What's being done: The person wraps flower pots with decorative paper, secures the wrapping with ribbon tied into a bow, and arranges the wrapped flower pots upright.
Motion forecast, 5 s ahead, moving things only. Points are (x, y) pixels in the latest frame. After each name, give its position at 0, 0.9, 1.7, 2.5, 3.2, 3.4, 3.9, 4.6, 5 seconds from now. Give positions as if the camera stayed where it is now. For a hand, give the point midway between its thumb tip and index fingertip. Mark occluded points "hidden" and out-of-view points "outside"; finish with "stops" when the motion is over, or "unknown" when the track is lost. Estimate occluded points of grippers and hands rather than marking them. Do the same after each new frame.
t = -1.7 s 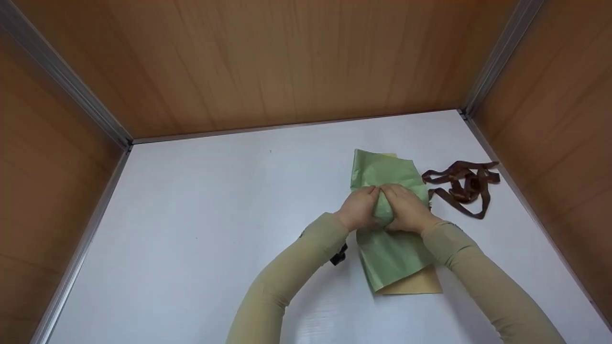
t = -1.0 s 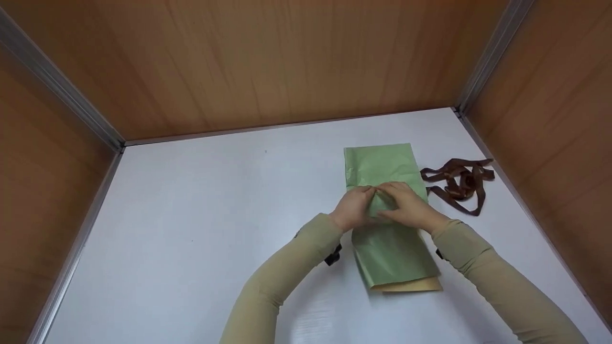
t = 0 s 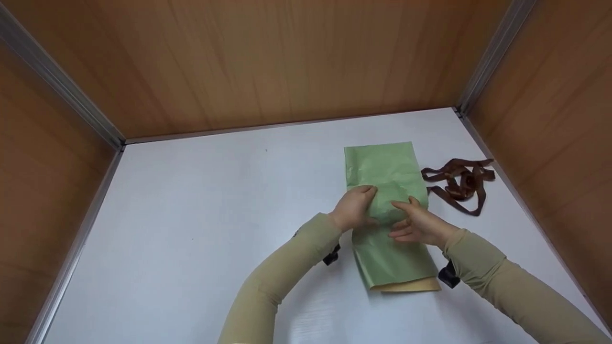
green and yellow wrapping paper: (386, 217) (385, 212) (382, 211) (352, 205) stops
left hand: (373, 205) (374, 204) (370, 207) (349, 226) (352, 227) (350, 229) (350, 234) (346, 240) (337, 232)
right hand: (399, 200) (390, 212) (383, 215) (360, 204) (357, 191) unknown

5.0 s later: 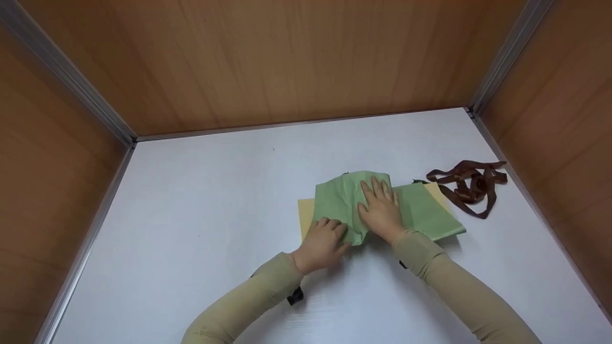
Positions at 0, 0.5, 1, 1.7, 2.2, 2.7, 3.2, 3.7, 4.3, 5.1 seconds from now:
left hand: (342, 233) (309, 231) (305, 246) (311, 226) (313, 222) (315, 230) (317, 222) (316, 217) (324, 214) (333, 202)

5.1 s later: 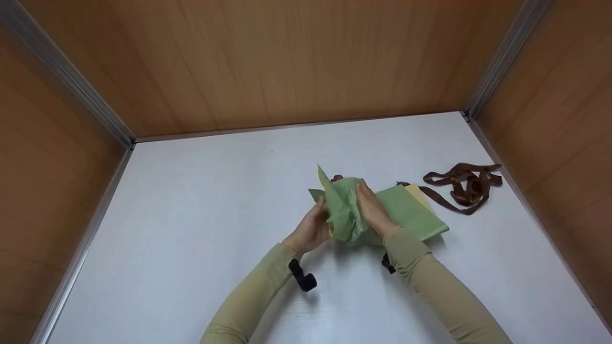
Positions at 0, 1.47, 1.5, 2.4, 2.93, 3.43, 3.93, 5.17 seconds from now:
green and yellow wrapping paper: (360, 212) (367, 215) (367, 215) (367, 214) (366, 212) (366, 212) (367, 214) (377, 216)
left hand: (331, 203) (337, 187) (337, 187) (359, 199) (371, 207) (373, 213) (379, 225) (375, 226)
right hand: (356, 182) (351, 189) (352, 189) (367, 182) (366, 179) (367, 185) (369, 195) unknown

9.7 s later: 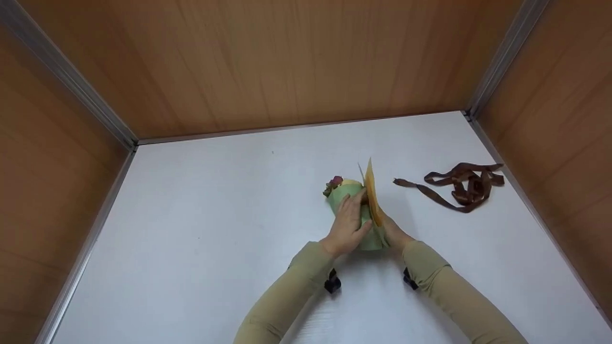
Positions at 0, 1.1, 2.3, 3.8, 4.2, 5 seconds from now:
green and yellow wrapping paper: (363, 212) (354, 212) (356, 210) (355, 208) (355, 208) (353, 220)
left hand: (363, 202) (348, 198) (354, 218) (357, 219) (356, 219) (354, 234)
right hand: (366, 196) (347, 204) (353, 206) (357, 215) (357, 215) (355, 230)

